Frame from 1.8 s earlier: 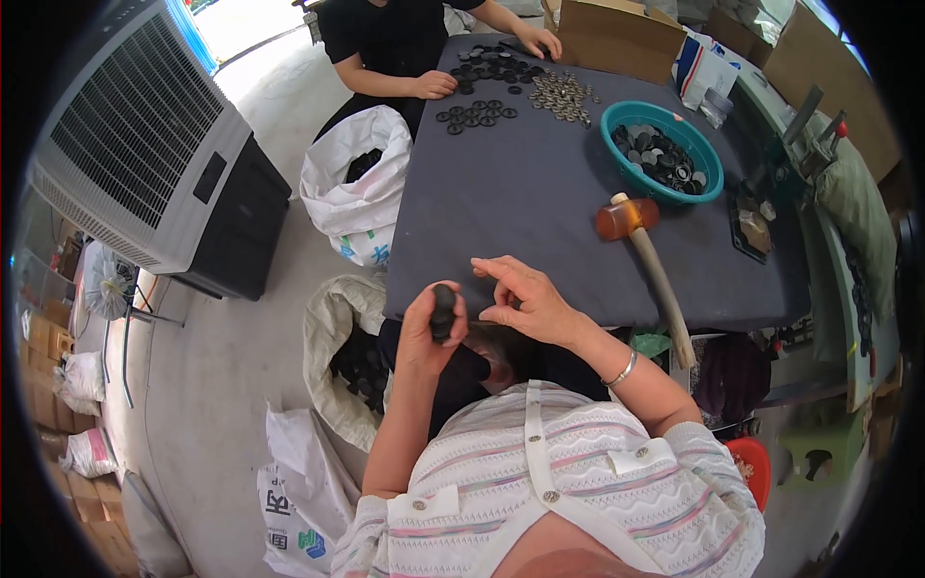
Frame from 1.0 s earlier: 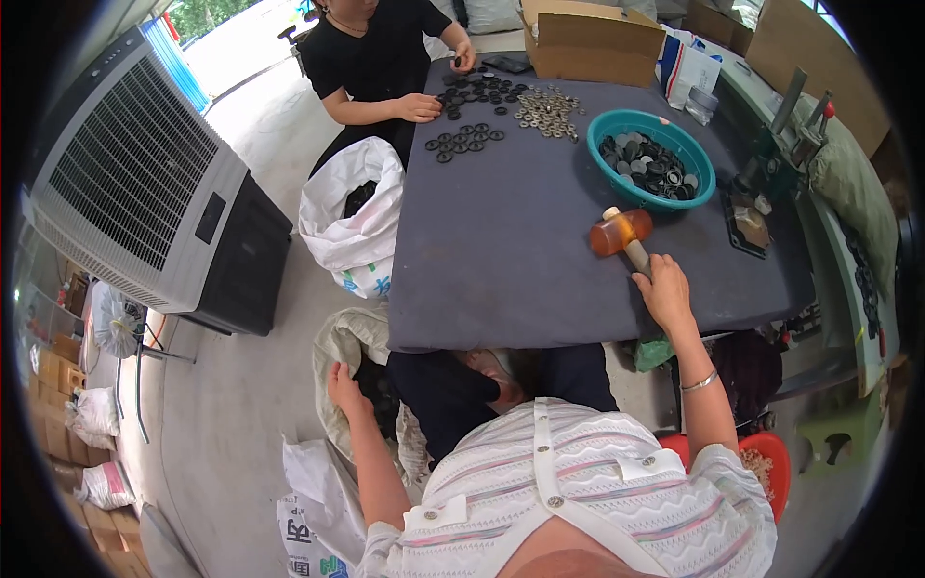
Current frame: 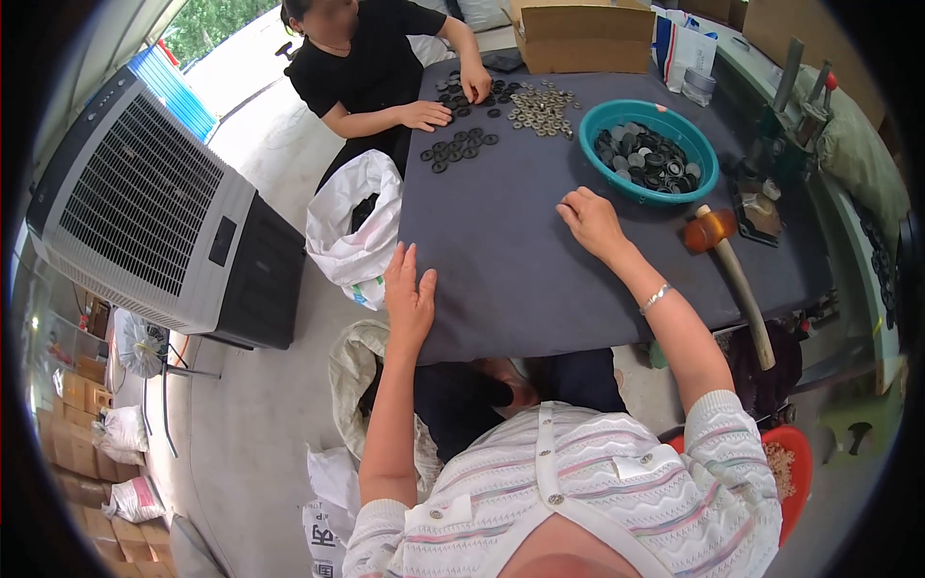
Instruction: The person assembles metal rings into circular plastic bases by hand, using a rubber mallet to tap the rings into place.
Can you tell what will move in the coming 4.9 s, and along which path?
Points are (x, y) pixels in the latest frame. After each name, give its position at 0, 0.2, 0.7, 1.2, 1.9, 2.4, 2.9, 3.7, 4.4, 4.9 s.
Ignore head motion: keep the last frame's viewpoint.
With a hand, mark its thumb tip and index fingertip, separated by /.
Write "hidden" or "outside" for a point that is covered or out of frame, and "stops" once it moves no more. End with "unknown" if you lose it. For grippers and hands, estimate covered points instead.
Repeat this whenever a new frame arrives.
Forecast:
black round plastic base: (439, 166) (439, 166) (435, 177) (430, 187) (438, 186) stops
black round plastic base: (491, 139) (491, 139) (491, 139) (512, 167) stops
left hand: (431, 271)/(412, 245) (435, 237)/(418, 211) (483, 131)/(466, 121) (512, 156)/(493, 137) (471, 156)/(448, 143) (535, 201)/(522, 209) (547, 206)/(535, 213) (546, 207)/(536, 211) (548, 206)/(541, 209) (546, 205)/(541, 205)
right hand: (561, 208)/(568, 206) (545, 210)/(556, 211) (541, 218)/(553, 215) (546, 218)/(555, 212) (543, 213)/(553, 212) (586, 182)/(589, 182) (551, 137)/(550, 131) (545, 146)/(546, 138) (449, 155)/(446, 150) (446, 160)/(444, 156)

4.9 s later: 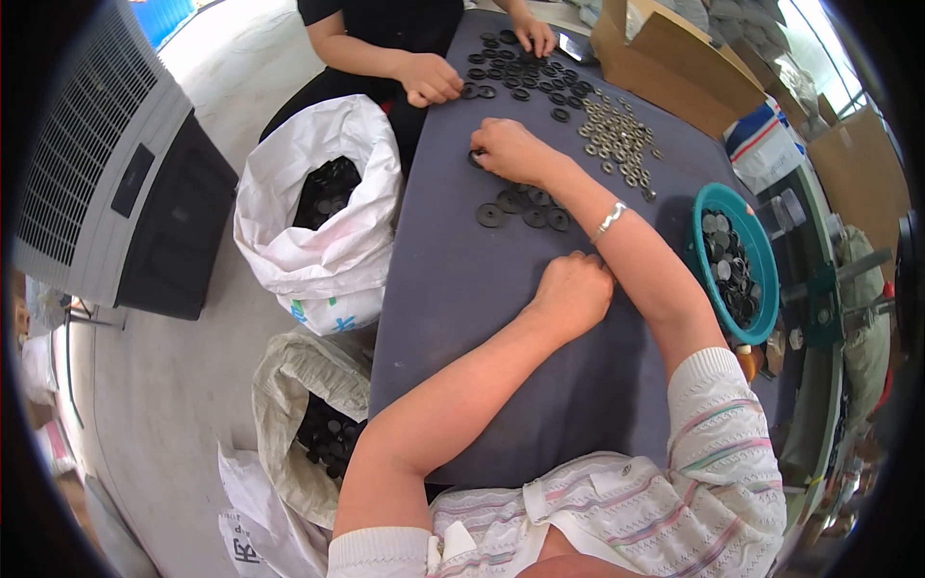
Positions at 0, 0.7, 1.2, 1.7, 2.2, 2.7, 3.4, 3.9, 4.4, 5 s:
small metal ring: hidden hidden (557, 157) (514, 180) (509, 179) stops
right hand: (479, 157)/(476, 149) (592, 153)/(587, 150) (563, 162)/(562, 153) (521, 185)/(513, 174) (515, 183)/(512, 177) (514, 162)/(518, 159) (560, 187)/(559, 175) (564, 234)/(560, 218) (524, 239)/(509, 217) (609, 173)/(607, 169)

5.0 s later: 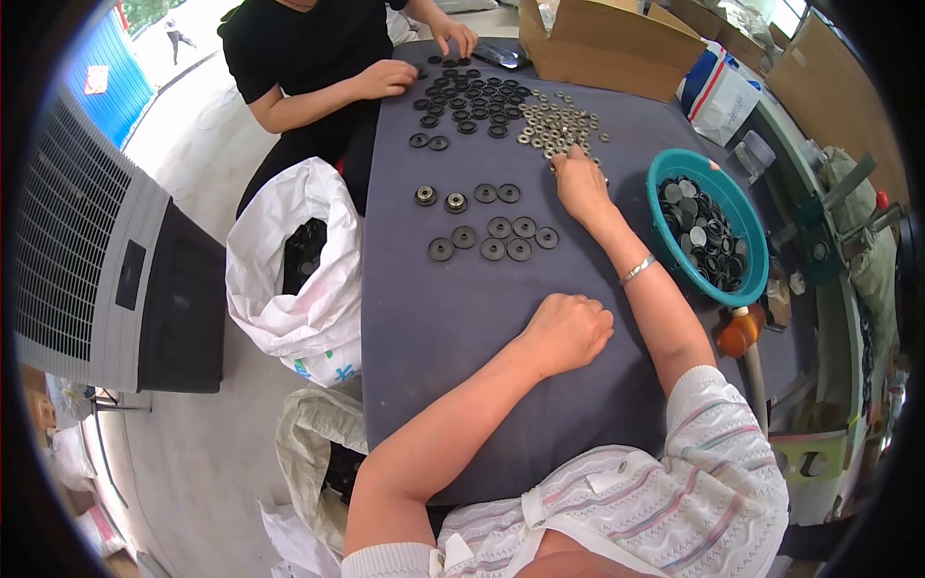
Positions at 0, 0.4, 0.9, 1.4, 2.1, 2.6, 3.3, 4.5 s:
small metal ring: hidden (546, 175) (485, 190) stops
right hand: (559, 170)/(558, 167) (547, 177)/(543, 172) (493, 193)/(485, 184) (485, 192)/(478, 182) (552, 158)/(549, 157) (550, 171)/(549, 168) (516, 196)/(507, 187) (509, 195)/(506, 191)

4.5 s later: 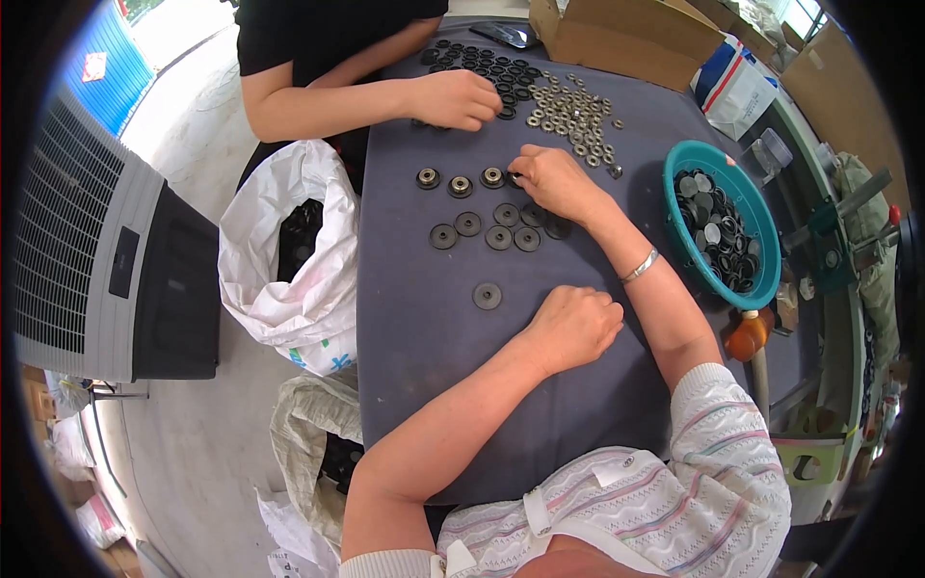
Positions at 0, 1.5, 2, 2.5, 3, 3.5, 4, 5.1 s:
black round plastic base: (516, 178) (538, 179) stops
black round plastic base: (487, 296) (793, 272) hidden hidden hidden hidden hidden hidden
small metal ring: (516, 173) (539, 175) stops
left hand: (616, 326)/(601, 324) (603, 309)/(588, 310) (589, 294)/(574, 296) (614, 361)/(599, 364) (607, 364)/(587, 369) (599, 360)/(583, 366) (606, 360)/(588, 366) (620, 363)/(603, 368)
right hand: (521, 178)/(519, 174) (798, 280)/(802, 271) (876, 376)/(874, 372) (884, 328)/(883, 312) (611, 177)/(614, 163) (582, 169)/(583, 163) (586, 203)/(580, 194) (569, 212)/(567, 198)

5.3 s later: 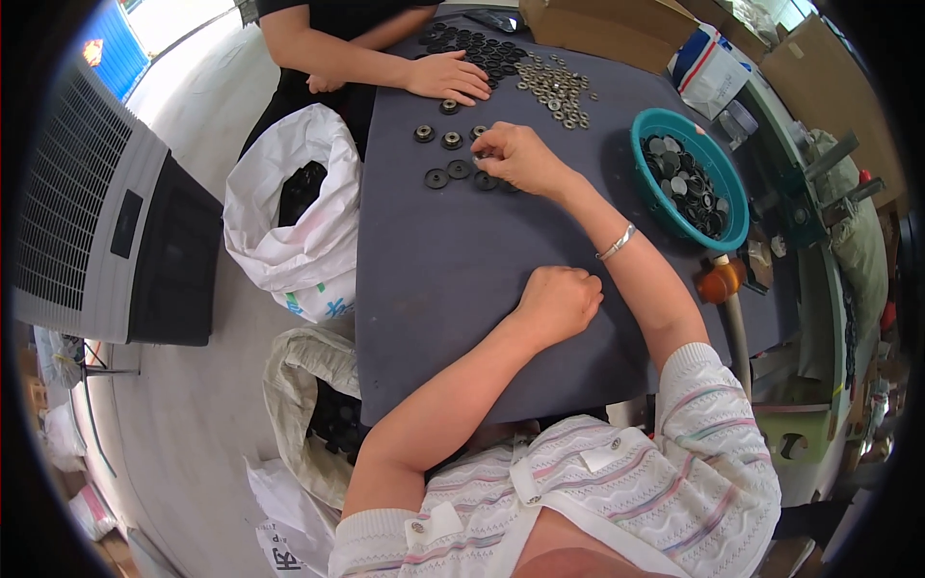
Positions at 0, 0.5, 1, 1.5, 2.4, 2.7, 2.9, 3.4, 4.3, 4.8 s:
small metal ring: (478, 158) (433, 176) stops
small metal ring: hidden hidden hidden hidden (480, 154) (460, 164) stops
small metal ring: hidden hidden hidden hidden hidden hidden hidden hidden (552, 107) (506, 157)
right hand: (480, 164)/(475, 152) (442, 179)/(433, 171) (462, 141)/(462, 135) (573, 125)/(570, 121) (487, 158)/(479, 147) (468, 169)/(459, 161) (465, 169)/(457, 161) (544, 112)/(541, 109) (561, 121)/(560, 118) (512, 157)/(507, 147)

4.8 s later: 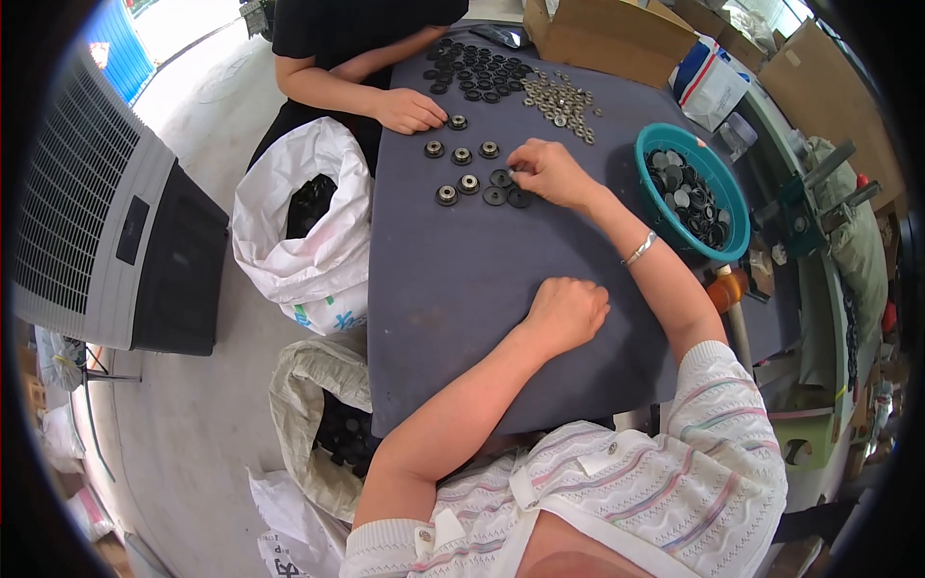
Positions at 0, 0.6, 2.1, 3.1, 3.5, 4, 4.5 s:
small metal ring: (513, 173) (493, 190) (489, 206) stops
small metal ring: hidden hidden (568, 151) (498, 177) stops
small metal ring: hidden hidden hidden hidden hidden (576, 141) (525, 176)
right hand: (519, 174)/(514, 163) (500, 196)/(492, 188) (568, 156)/(571, 149) (511, 170)/(512, 162) (582, 138)/(582, 137) (575, 150)/(576, 144) (529, 180)/(525, 171)

